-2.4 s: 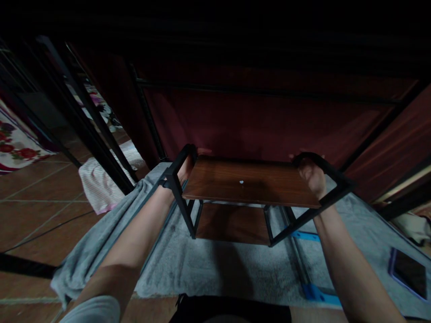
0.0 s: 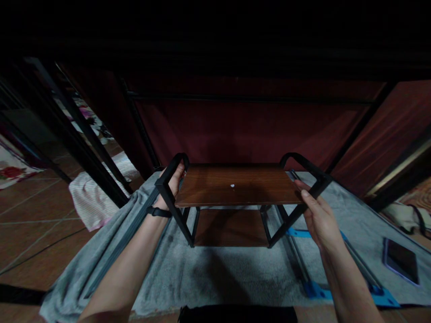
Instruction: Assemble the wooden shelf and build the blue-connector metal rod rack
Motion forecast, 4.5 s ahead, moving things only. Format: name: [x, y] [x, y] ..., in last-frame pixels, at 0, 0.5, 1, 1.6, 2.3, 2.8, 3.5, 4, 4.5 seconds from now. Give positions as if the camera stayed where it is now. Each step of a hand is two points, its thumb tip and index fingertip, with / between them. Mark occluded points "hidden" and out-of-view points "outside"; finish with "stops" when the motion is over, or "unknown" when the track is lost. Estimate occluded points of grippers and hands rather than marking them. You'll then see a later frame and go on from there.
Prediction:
left hand: [183, 165]/[183, 170] [183, 166]/[182, 167] [182, 165]/[182, 166] [180, 166]/[182, 167] [161, 198]/[164, 196] [178, 233]/[185, 228] [188, 249]/[193, 249] [188, 250]/[192, 247] [192, 249]/[191, 249]
right hand: [304, 192]/[297, 182] [304, 191]/[297, 183] [308, 196]/[302, 181] [311, 202]/[302, 190] [315, 202]/[302, 194] [314, 216]/[300, 209] [277, 248]/[276, 243] [273, 249]/[271, 242] [273, 248]/[272, 242]

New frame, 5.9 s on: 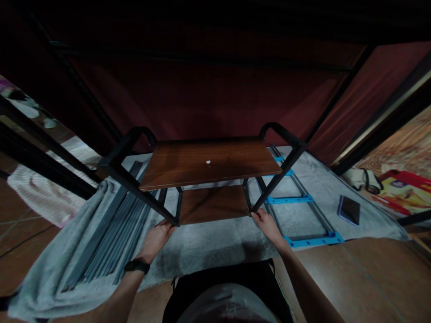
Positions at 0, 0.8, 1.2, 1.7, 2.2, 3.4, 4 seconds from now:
left hand: [173, 228]/[175, 228] [175, 226]/[175, 227] [175, 226]/[176, 226] [175, 227]/[175, 229] [163, 220]/[166, 220] [116, 142]/[135, 142] [123, 137]/[140, 140]
right hand: [253, 215]/[250, 213] [253, 214]/[250, 212] [253, 215]/[249, 211] [253, 214]/[251, 213] [261, 210]/[257, 208] [294, 135]/[285, 141] [286, 130]/[275, 134]

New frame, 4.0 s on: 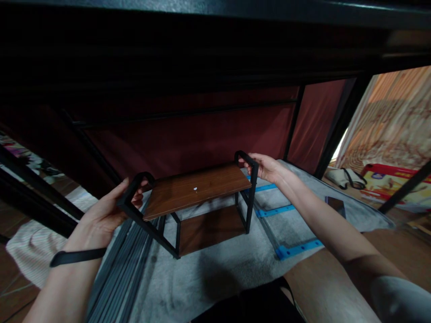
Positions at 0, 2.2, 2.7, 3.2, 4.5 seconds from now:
wooden two-tier shelf with black frame: [198, 196] outside outside [391, 282] [367, 265]
left hand: [131, 183]/[144, 182] outside [424, 300]/[409, 310] [362, 293]/[356, 299] [347, 274]/[347, 281]

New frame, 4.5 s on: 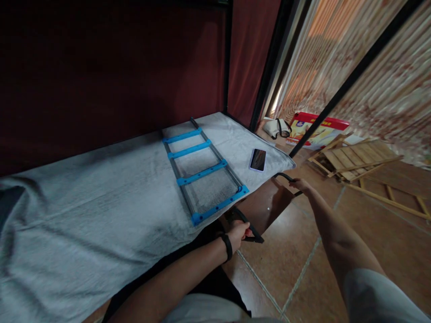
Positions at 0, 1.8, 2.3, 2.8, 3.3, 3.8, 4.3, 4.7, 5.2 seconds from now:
wooden two-tier shelf with black frame: [266, 209] [258, 216] [258, 216] [258, 216] [258, 216] [258, 216] [258, 216] [258, 216] [264, 207]
right hand: [288, 183]/[288, 185] [75, 316]/outside [199, 212]/[194, 207] [263, 197]/[263, 193] [253, 198]/[252, 192] [246, 195]/[245, 190] [245, 197]/[244, 191] [270, 186]/[267, 180] [298, 188]/[303, 182]

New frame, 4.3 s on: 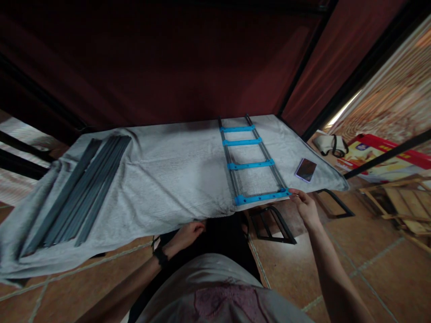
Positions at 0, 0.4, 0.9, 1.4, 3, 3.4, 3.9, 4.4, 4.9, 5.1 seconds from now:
ladder-shaped rack frame with blue connectors: [251, 164] [251, 164] [251, 164] [251, 164] [209, 172] [192, 178] [195, 176] stops
left hand: [204, 229]/[206, 230] [214, 222]/[213, 223] [230, 219]/[226, 219] [231, 198]/[228, 199] [190, 212]/[186, 211] [170, 217]/[166, 215] [173, 211]/[170, 210] [170, 212]/[168, 210] [170, 210]/[170, 207] [171, 210]/[171, 207]
right hand: [292, 195]/[290, 191] [320, 194]/[316, 189] [347, 208]/[355, 205] [326, 202]/[330, 196] [241, 186]/[241, 184] [224, 191]/[225, 189] stops

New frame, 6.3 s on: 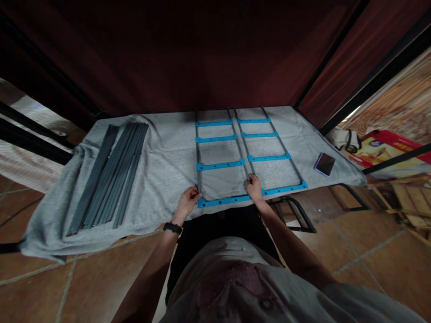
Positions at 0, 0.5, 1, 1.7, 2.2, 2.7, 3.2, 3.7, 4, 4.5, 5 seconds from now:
gray metal rod: [131, 177] [131, 177] [131, 177] [125, 171] [132, 170] [159, 132] [128, 78] [100, 78] [107, 67] [107, 89] [112, 106]
left hand: [203, 194]/[199, 191] [203, 194]/[199, 191] [199, 198]/[198, 195] [126, 201]/[126, 197] [130, 193]/[123, 194] [167, 169]/[167, 173] [186, 150]/[182, 164] [189, 142]/[188, 154] [191, 145]/[190, 155] [192, 148]/[190, 158] [193, 151]/[191, 161]

